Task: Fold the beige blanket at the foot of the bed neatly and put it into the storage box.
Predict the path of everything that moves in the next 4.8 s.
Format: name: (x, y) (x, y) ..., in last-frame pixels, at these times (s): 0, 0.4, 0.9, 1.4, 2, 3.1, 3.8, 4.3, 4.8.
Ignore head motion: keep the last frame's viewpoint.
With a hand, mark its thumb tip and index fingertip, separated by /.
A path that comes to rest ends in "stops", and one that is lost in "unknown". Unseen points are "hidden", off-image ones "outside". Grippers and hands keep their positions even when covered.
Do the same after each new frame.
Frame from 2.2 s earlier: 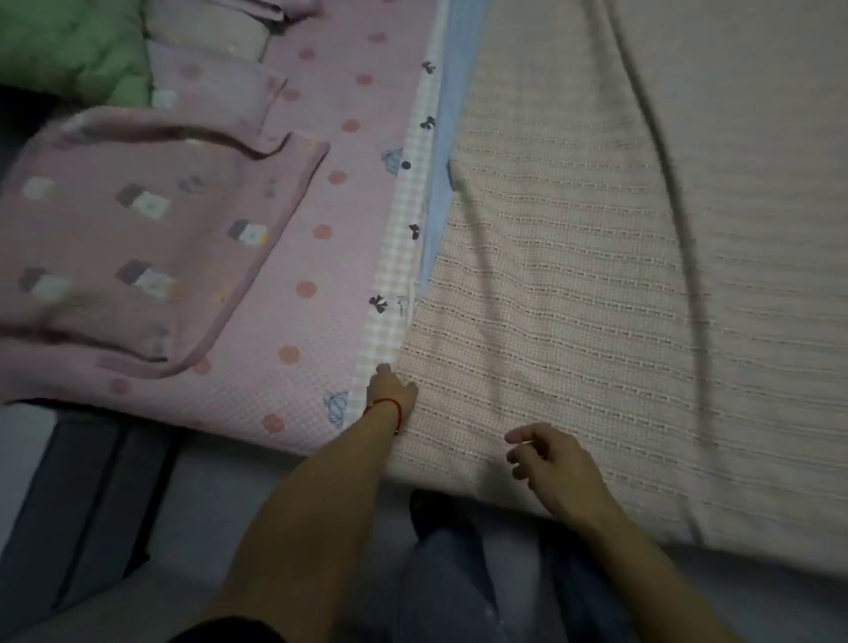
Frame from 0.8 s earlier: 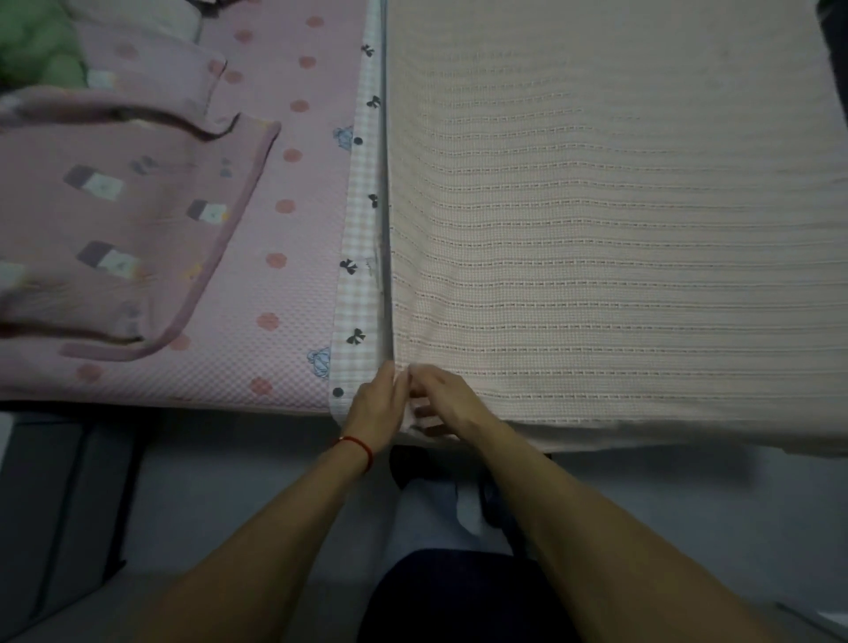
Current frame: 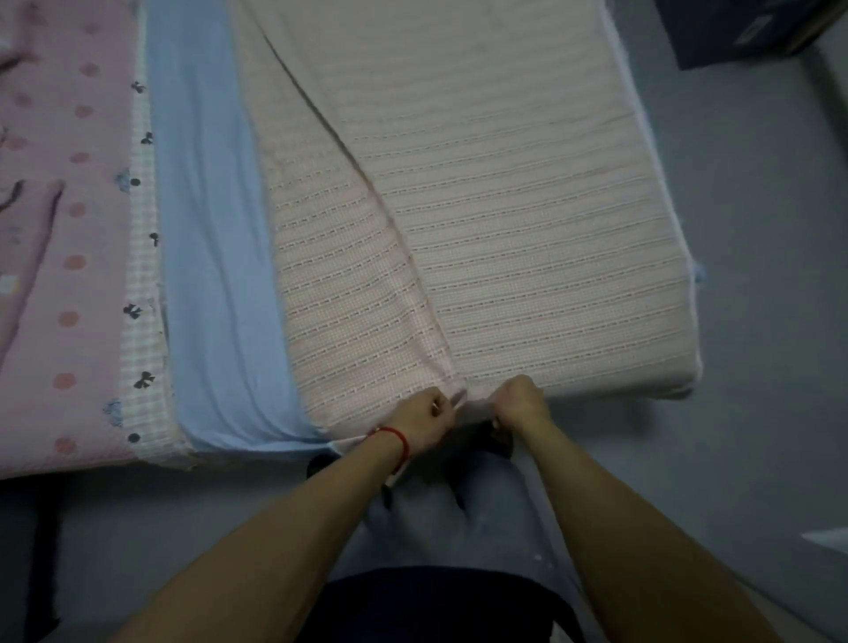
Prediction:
beige striped blanket: (464, 146) (466, 180) (477, 185) (480, 96) (386, 101) stops
left hand: (457, 412)/(448, 420) (443, 404)/(442, 391) (455, 343)/(482, 316) (585, 387)/(596, 385) outside outside outside outside outside
right hand: (500, 402)/(500, 410) (486, 407)/(487, 404) (501, 385)/(499, 398) (627, 431)/(622, 434) outside outside outside outside outside

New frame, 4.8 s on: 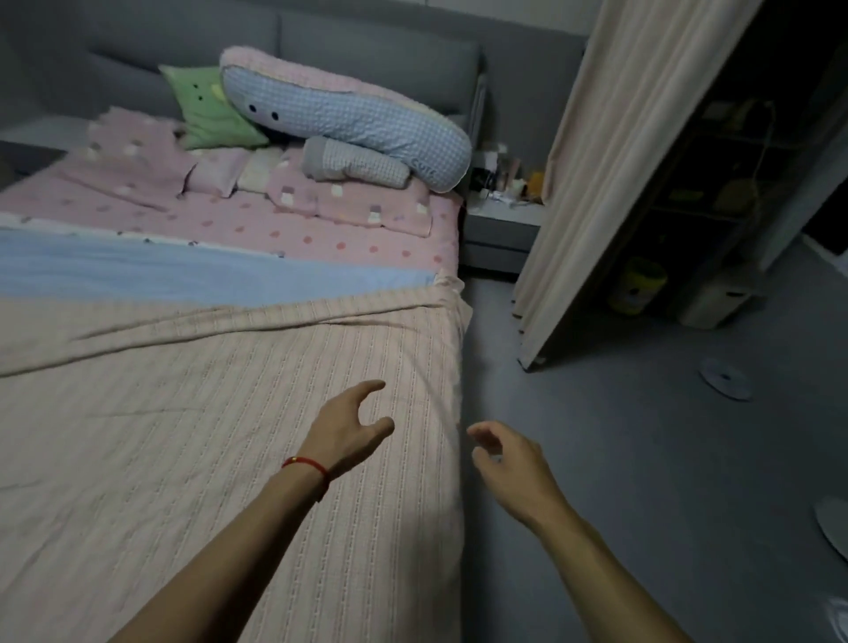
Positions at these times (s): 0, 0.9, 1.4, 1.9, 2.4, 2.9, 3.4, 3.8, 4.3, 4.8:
beige striped blanket: (186, 451) (344, 346) (346, 343) (352, 351) (305, 396) (248, 470) (278, 474) (290, 476) (294, 482) (283, 512)
left hand: (394, 420)/(384, 381) (406, 343)/(403, 323) (403, 348)/(399, 326) (384, 334)/(391, 343) (370, 397)/(373, 412) (331, 536)/(329, 561) (336, 524)/(334, 534) (319, 539)/(320, 543) (337, 542)/(339, 545) (313, 633)/(316, 641)
right hand: (476, 449)/(467, 431) (432, 296)/(428, 293) (435, 297)/(430, 292) (455, 354)/(454, 355) (464, 413)/(459, 417) (460, 549)/(451, 558) (455, 540)/(449, 548) (458, 516)/(450, 524) (480, 521)/(478, 518) (492, 628)/(507, 625)

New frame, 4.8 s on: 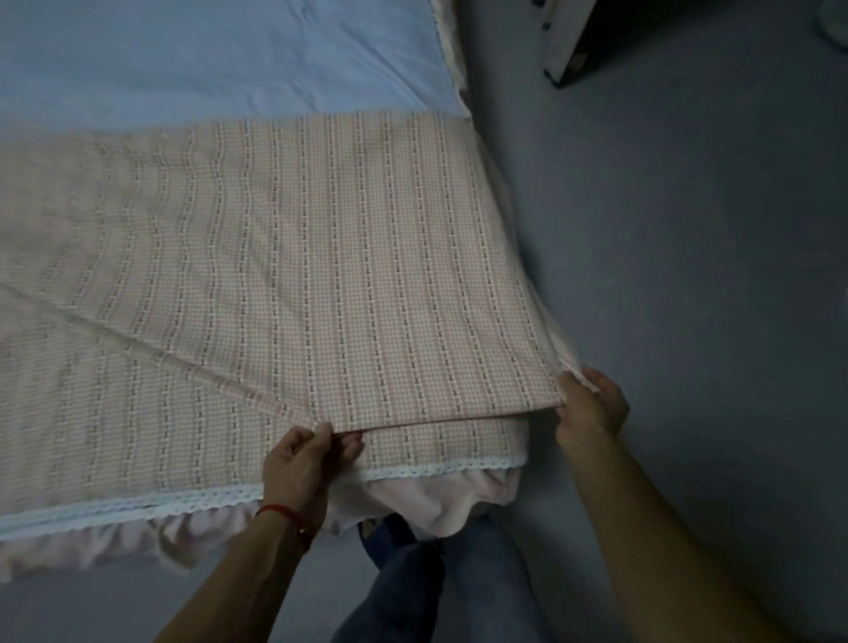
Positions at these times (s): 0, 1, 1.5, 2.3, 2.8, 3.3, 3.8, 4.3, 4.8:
beige striped blanket: (238, 305) (245, 319) (220, 318) (99, 334) (58, 327) (68, 328) (7, 336) outside outside
left hand: (331, 427)/(337, 435) (335, 474)/(344, 474) (278, 444)/(282, 459) (128, 397)/(138, 419) (127, 401)/(118, 417) (128, 377)/(126, 404) outside/(6, 311) outside outside
right hand: (559, 378)/(577, 371) (542, 438)/(565, 433) (500, 443)/(504, 412) (267, 408)/(240, 335) (267, 409)/(259, 338) (263, 374)/(267, 341) (87, 377)/(83, 381) (96, 456)/(134, 458) (155, 487)/(182, 495)

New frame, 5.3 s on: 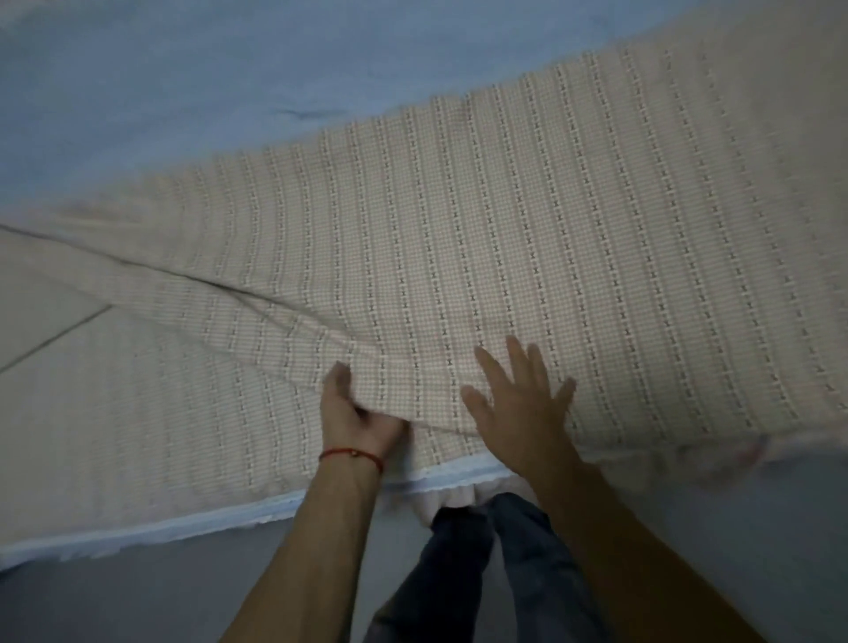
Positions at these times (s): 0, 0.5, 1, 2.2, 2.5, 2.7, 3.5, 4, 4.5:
beige striped blanket: (398, 292) (349, 300) (336, 324) (209, 331) (218, 331) (212, 339) (65, 365) outside (25, 404)
left hand: (355, 357)/(384, 352) (291, 423)/(294, 411) (313, 478)/(305, 483) (157, 439)/(119, 386) (155, 441)/(126, 386) (147, 447)/(128, 385) outside outside outside
right hand: (467, 384)/(479, 346) (427, 447)/(423, 467) (450, 456)/(450, 455) (288, 408)/(279, 358) (295, 421)/(288, 362) (291, 420)/(283, 363) (76, 381)/(85, 382) (52, 477)/(86, 473) (70, 530)/(90, 518)

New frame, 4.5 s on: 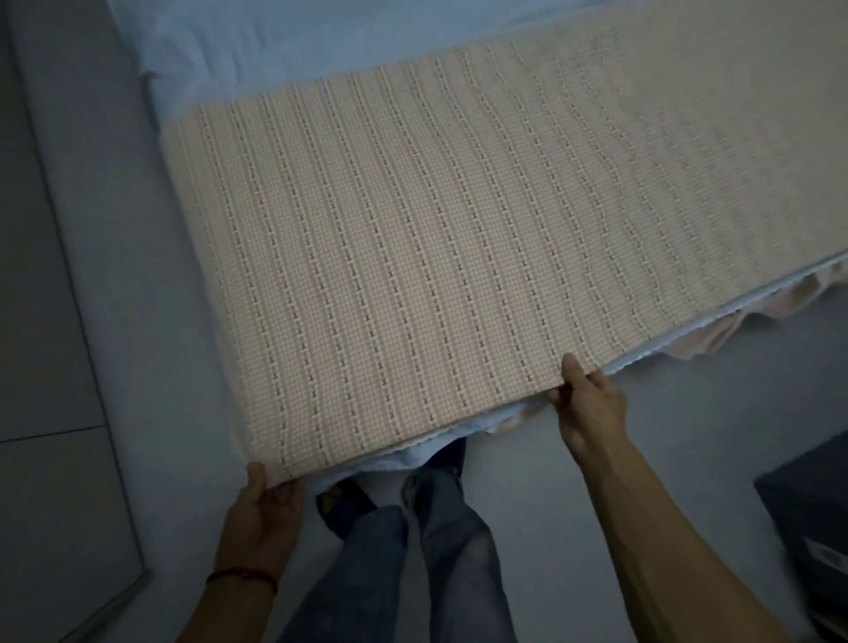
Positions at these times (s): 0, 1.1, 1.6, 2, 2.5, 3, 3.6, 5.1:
beige striped blanket: (530, 219) (496, 226) (548, 205) (570, 185) (516, 204) (518, 166) (489, 178) hidden
left hand: (261, 459)/(277, 442) (238, 501)/(238, 487) (386, 330)/(392, 262) (352, 338)/(400, 260) (355, 339)/(395, 269) (328, 340)/(391, 275) (211, 161)/(199, 138) outside
right hand: (562, 362)/(560, 355) (488, 403)/(481, 404) (403, 401)/(413, 399) (394, 389)/(410, 389) (394, 388)/(403, 395) (331, 390)/(359, 386) (286, 475)/(297, 455) (36, 576)/(100, 547)

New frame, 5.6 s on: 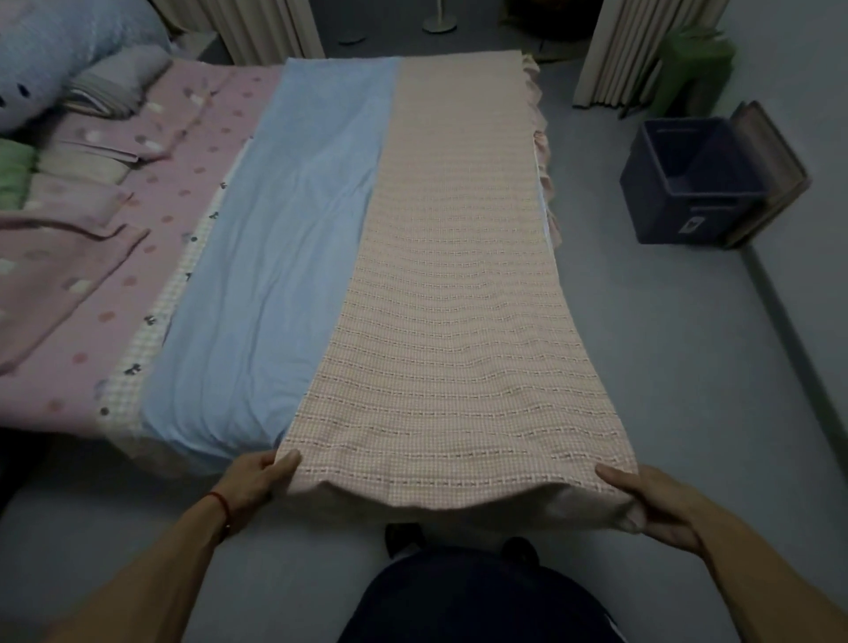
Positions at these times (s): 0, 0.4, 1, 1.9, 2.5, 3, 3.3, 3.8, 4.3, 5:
beige striped blanket: (457, 225) (447, 224) (412, 185) (454, 245) (449, 246) (446, 246) (446, 246) (446, 246) (446, 246) (443, 168)
left hand: (299, 455)/(305, 469) (290, 462)/(277, 501) (296, 394)/(301, 389) (352, 305)/(354, 309) (352, 322)/(351, 340) (391, 314)/(389, 296) (396, 317)/(392, 298) (379, 362)/(371, 336) (370, 383)/(391, 359) (334, 240)/(333, 254)
right hand: (597, 471)/(583, 469) (584, 484)/(588, 485) (576, 396)/(581, 391) (529, 305)/(536, 302) (536, 322)/(559, 317) (495, 327)/(504, 304) (494, 329)/(507, 307) (524, 363)/(531, 341) (520, 401)/(498, 364) (545, 238)/(546, 235)

